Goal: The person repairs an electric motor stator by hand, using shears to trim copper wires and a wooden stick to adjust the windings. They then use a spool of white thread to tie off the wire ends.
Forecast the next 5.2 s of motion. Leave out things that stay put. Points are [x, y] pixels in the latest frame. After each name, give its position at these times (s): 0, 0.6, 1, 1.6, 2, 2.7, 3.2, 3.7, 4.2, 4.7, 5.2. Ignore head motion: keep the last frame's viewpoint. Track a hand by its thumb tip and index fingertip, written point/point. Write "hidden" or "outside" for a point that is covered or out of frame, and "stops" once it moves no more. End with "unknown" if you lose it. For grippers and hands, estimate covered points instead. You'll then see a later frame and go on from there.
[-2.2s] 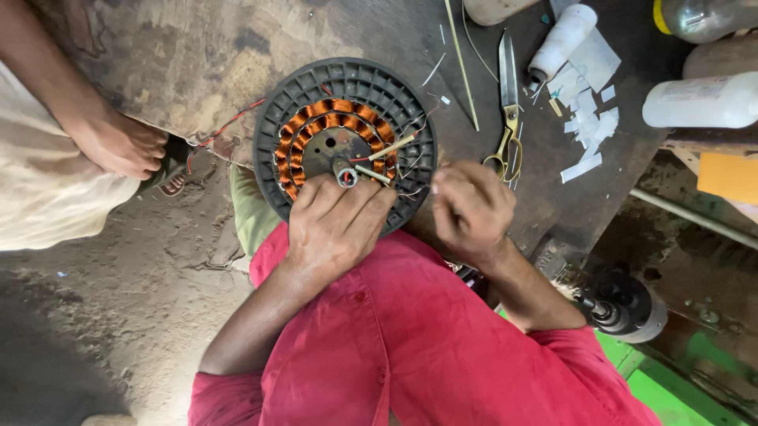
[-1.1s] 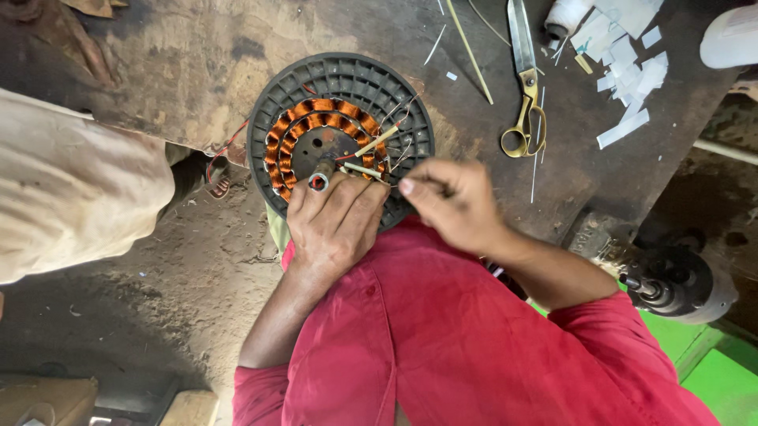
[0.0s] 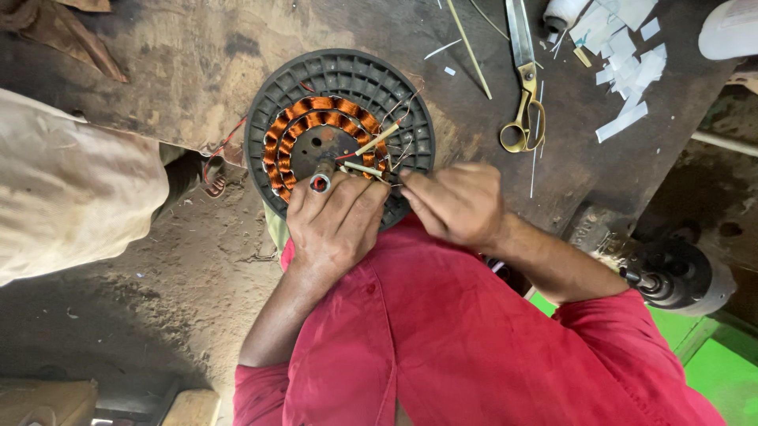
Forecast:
motor stator with copper windings: [324, 150] [326, 149] [325, 150] [324, 150] [327, 151] [325, 151] [327, 151] [326, 160] [323, 167] [324, 170] [326, 173]
left hand: [375, 192]/[382, 182] [376, 191]/[383, 180] [377, 192]/[384, 182] [375, 192]/[383, 181] [377, 193]/[385, 183] [376, 192]/[384, 182] [376, 196]/[386, 184] [381, 214]/[369, 205] [378, 216]/[374, 209] [389, 205]/[396, 190] [398, 206]/[408, 187]
right hand: [404, 188]/[405, 183] [403, 194]/[408, 191] [409, 189]/[414, 184] [408, 190]/[413, 184] [407, 194]/[418, 186] [412, 194]/[409, 193] [415, 195]/[411, 193] [407, 213]/[408, 202] [391, 208]/[403, 199] [414, 179]/[414, 168] [429, 187]/[436, 186]

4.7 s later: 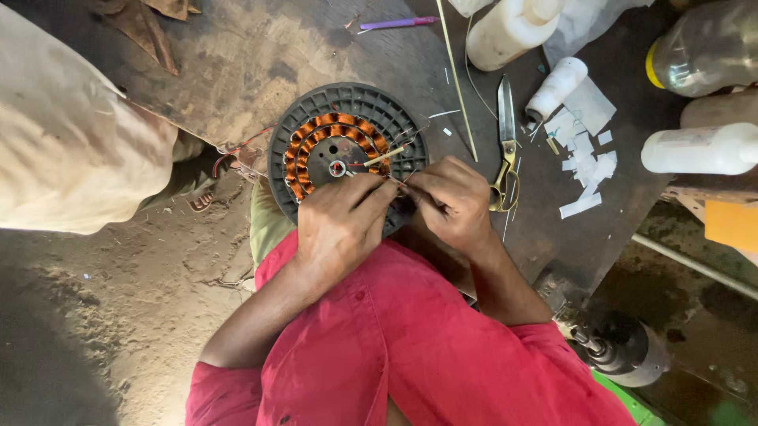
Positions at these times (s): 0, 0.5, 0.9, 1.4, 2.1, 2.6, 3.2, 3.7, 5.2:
left hand: [382, 201]/[391, 185] [389, 203]/[401, 185] [389, 197]/[400, 181] stops
right hand: [406, 187]/[407, 175] [416, 195]/[423, 193] [419, 186]/[427, 188] [414, 168]/[417, 170] [423, 174]/[425, 171] [421, 177]/[419, 177] [419, 174]/[414, 187] [422, 174]/[419, 173] [420, 182]/[415, 190]

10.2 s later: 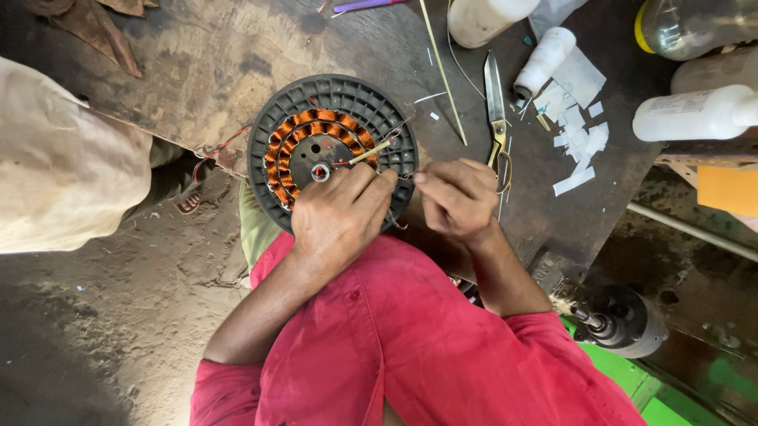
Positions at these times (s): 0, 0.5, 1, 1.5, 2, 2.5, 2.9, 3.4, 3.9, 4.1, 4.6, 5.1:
right hand: [424, 178]/[419, 175] [410, 179]/[407, 191] [410, 182]/[411, 175] [413, 183]/[413, 178] [411, 189]/[421, 176] [408, 196]/[407, 186] [413, 183]/[413, 178] [414, 188]/[422, 175] [415, 191]/[411, 190] [416, 192]/[419, 181] [416, 193]/[416, 189] [412, 189]/[418, 188]

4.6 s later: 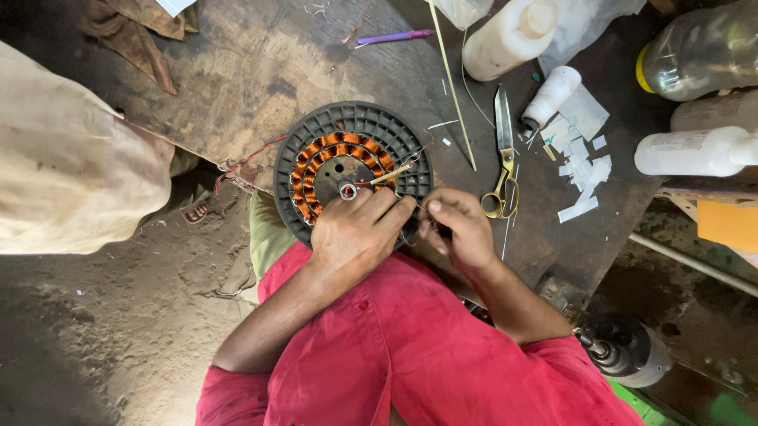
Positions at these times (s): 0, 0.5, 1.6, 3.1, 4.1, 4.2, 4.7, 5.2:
brass-handled shears: [507, 159] [507, 159] [507, 159] [434, 222] [452, 221] [463, 220] [433, 212] [431, 200]
left hand: [398, 220]/[409, 200] [398, 220]/[410, 199] [391, 213]/[405, 194] [397, 203]/[406, 186] [418, 193]/[403, 140] [416, 189]/[401, 137] [410, 190]/[414, 155] [412, 191]/[411, 159]
right hand: [425, 210]/[426, 207] [422, 207]/[428, 205] [418, 203]/[423, 199] [419, 267]/[431, 235] [459, 266]/[444, 256] [476, 263]/[451, 256] [452, 261]/[432, 248] [433, 251]/[428, 237]

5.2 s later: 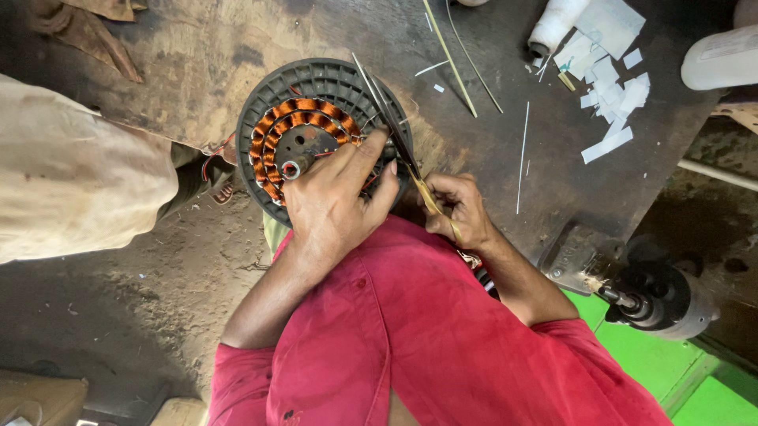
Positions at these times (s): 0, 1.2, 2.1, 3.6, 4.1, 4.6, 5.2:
brass-handled shears: [413, 173] [494, 176] [494, 176] [505, 172] [452, 211] [420, 188] [420, 185]
left hand: [390, 166]/[381, 130] [375, 171]/[376, 133] [365, 181]/[378, 133] [381, 182]/[342, 129] [379, 183]/[346, 134] [372, 182]/[330, 152] [376, 179]/[347, 155]
right hand: [428, 226]/[428, 207] [421, 185]/[408, 168] [382, 195]/[389, 172] [504, 204]/[507, 198] [454, 255]/[469, 231] [409, 245]/[447, 216] [405, 228]/[435, 210]

